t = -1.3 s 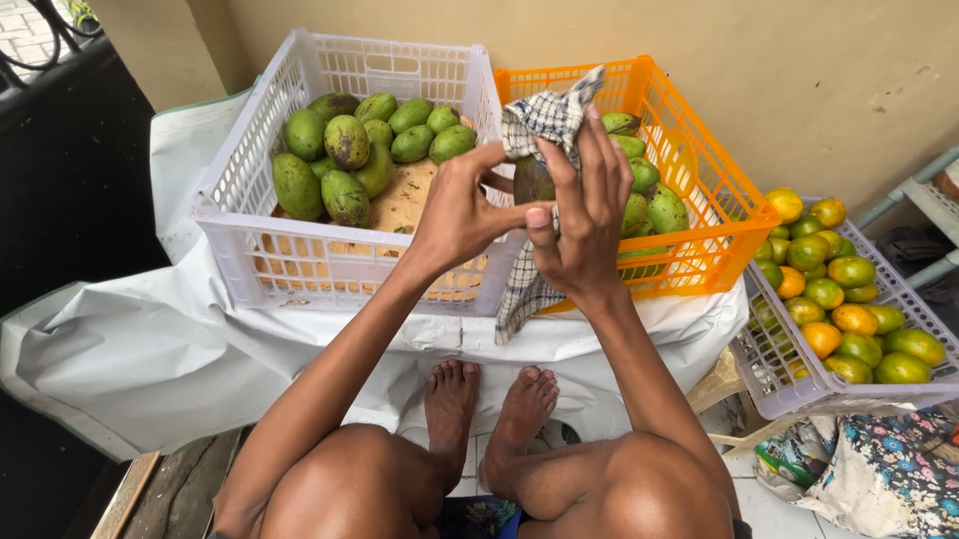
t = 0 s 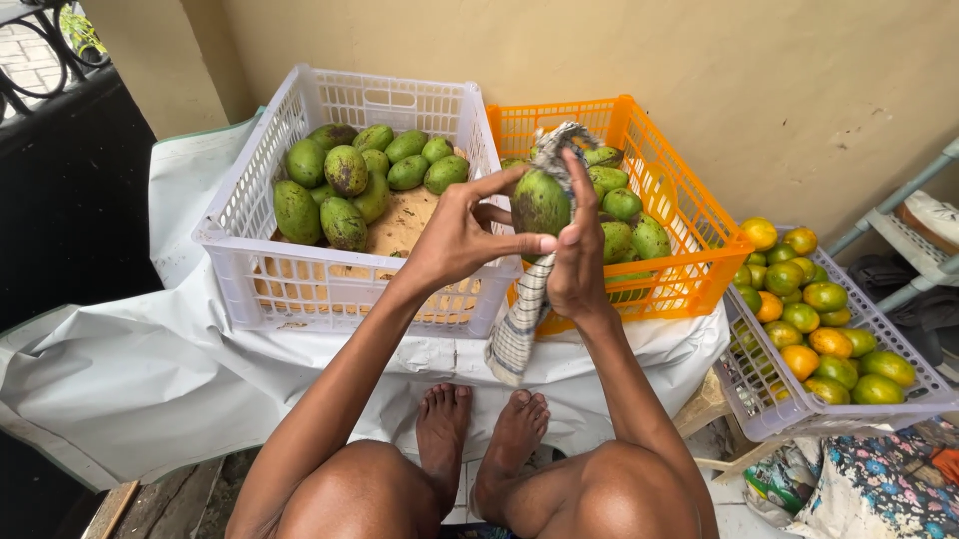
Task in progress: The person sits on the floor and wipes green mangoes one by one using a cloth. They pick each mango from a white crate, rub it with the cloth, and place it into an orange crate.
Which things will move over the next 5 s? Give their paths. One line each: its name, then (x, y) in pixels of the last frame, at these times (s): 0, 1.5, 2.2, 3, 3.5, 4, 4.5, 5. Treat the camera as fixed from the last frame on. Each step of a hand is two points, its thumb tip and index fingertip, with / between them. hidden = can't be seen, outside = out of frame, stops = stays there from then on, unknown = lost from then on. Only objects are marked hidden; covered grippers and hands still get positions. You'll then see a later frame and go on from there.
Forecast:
green mango with dark patch: (539, 205) (533, 192) (515, 195) (525, 148) (529, 194) (536, 208) (498, 152) (540, 189)
checkered cloth: (532, 277) (527, 298) (530, 254) (515, 246) (529, 275) (534, 246) (521, 235) (528, 282)
left hand: (548, 245)/(531, 164) (547, 232)/(523, 153) (536, 199)/(521, 161) (519, 196)/(494, 144) (542, 209)/(527, 158) (540, 228)/(529, 177) (524, 198)/(490, 132) (548, 233)/(530, 166)
right hand: (578, 233)/(575, 156) (600, 196)/(561, 214) (533, 229)/(569, 164) (509, 262)/(522, 173) (557, 211)/(579, 138) (556, 237)/(572, 154) (523, 253)/(532, 162) (592, 221)/(582, 158)

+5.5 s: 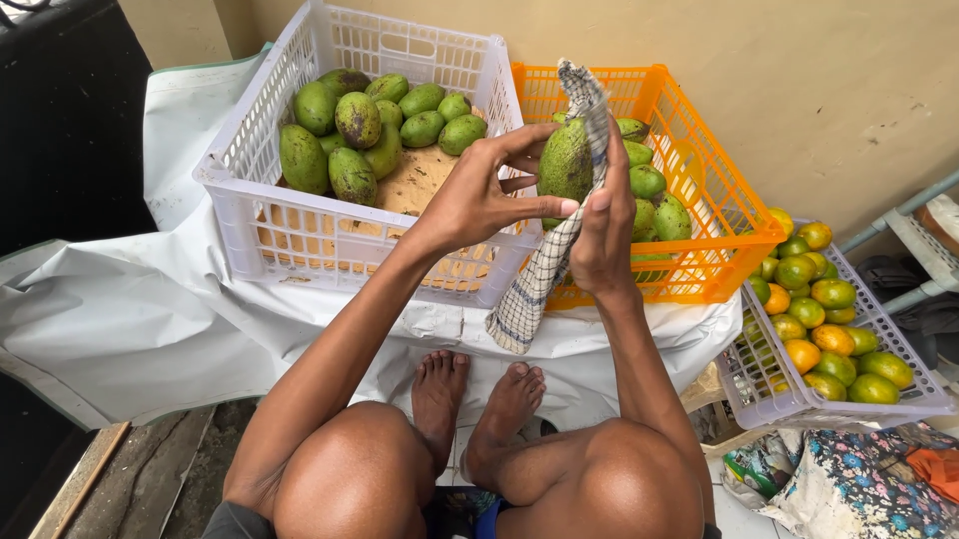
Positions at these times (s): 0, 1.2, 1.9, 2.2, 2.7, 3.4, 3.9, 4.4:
green mango with dark patch: (566, 165) (522, 110) (564, 137) (561, 146) (554, 126) (563, 137) (572, 138) (568, 176)
checkered cloth: (554, 244) (544, 209) (548, 257) (548, 252) (556, 246) (555, 244) (554, 241) (565, 239)
left hand: (571, 212)/(561, 123) (559, 150)/(510, 99) (583, 182)/(549, 114) (579, 192)/(554, 115) (575, 165)/(548, 91) (576, 181)/(551, 112) (576, 175)/(569, 119) (567, 209)/(577, 129)
right hand: (605, 196)/(610, 123) (559, 209)/(587, 119) (624, 156)/(581, 138) (600, 173)/(608, 117) (608, 171)/(587, 128) (603, 178)/(600, 118) (610, 181)/(615, 126) (618, 192)/(628, 111)

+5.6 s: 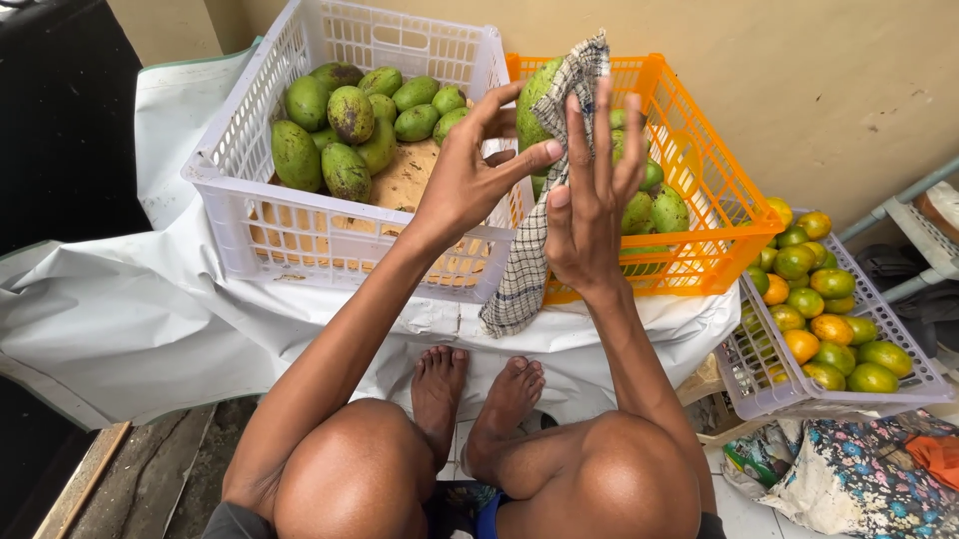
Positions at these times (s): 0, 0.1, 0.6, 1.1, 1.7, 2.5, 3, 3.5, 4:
green mango with dark patch: (539, 108) (549, 136) (547, 118) (568, 148) (536, 100) (526, 96) (527, 94) (555, 116) (567, 147)
checkered cloth: (539, 217) (536, 231) (544, 234) (548, 244) (543, 229) (535, 224) (539, 224) (541, 240) (557, 231)
left hand: (556, 149)/(532, 83) (565, 173)/(545, 96) (562, 157)/(552, 102) (578, 198)/(570, 118) (557, 137)/(529, 65) (552, 127)/(524, 70) (552, 127)/(511, 66) (568, 150)/(532, 73) (578, 189)/(570, 101)
right hand: (560, 200)/(574, 104) (566, 201)/(593, 102) (581, 192)/(589, 111) (616, 164)/(603, 100) (576, 187)/(581, 114) (550, 200)/(577, 104) (566, 192)/(577, 107) (604, 182)/(611, 98) (616, 180)/(614, 107)

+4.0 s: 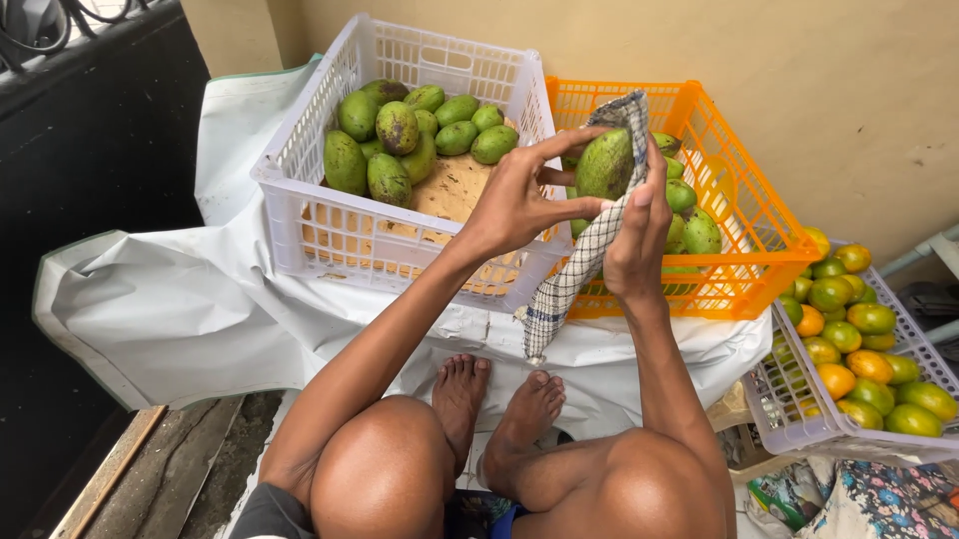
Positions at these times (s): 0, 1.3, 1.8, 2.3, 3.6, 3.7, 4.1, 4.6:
green mango with dark patch: (605, 168) (586, 174) (608, 172) (597, 170) (596, 159) (577, 164) (594, 189) (576, 168)
left hand: (614, 208)/(611, 125) (595, 205)/(590, 122) (609, 210)/(603, 140) (602, 202)/(579, 145) (607, 186)/(598, 144) (599, 172)/(579, 132) (610, 223)/(585, 149) (604, 188)/(581, 157)
right hand: (652, 201)/(653, 132) (620, 188)/(622, 125) (670, 154)/(614, 142) (680, 163)/(648, 173) (633, 197)/(670, 121) (594, 212)/(629, 122) (656, 225)/(642, 128) (620, 243)/(614, 144)

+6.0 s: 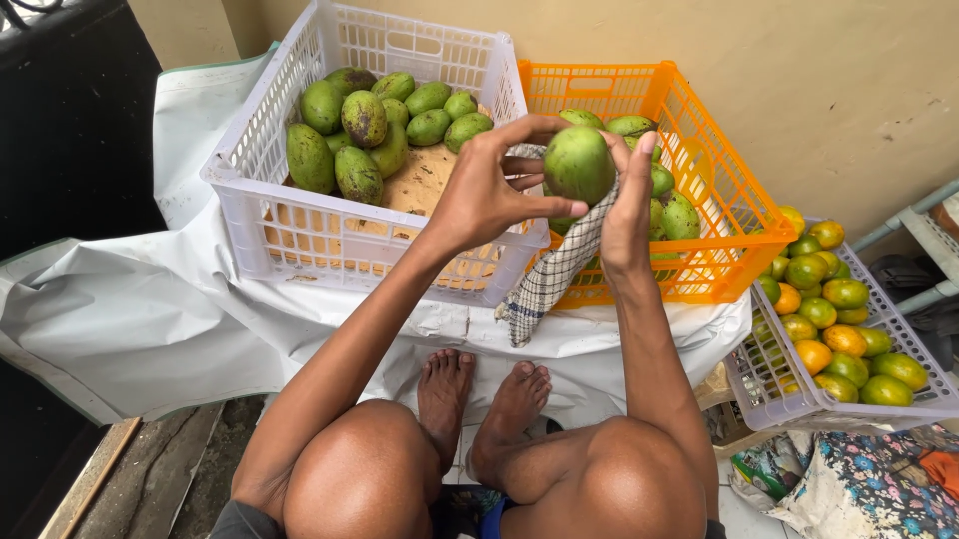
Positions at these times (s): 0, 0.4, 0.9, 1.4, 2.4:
green mango with dark patch: (578, 165) (604, 186) (604, 178) (569, 127) (561, 112)
checkered cloth: (565, 258) (569, 267) (571, 265) (569, 248) (647, 245)
left hand: (589, 214)/(574, 126) (594, 235)/(598, 146) (603, 223)/(601, 132) (582, 172)/(553, 91) (585, 157)/(547, 77)
right hand: (663, 155)/(583, 132) (667, 134)/(579, 138) (692, 146)/(583, 156) (651, 139)/(592, 112) (780, 133)/(720, 157)

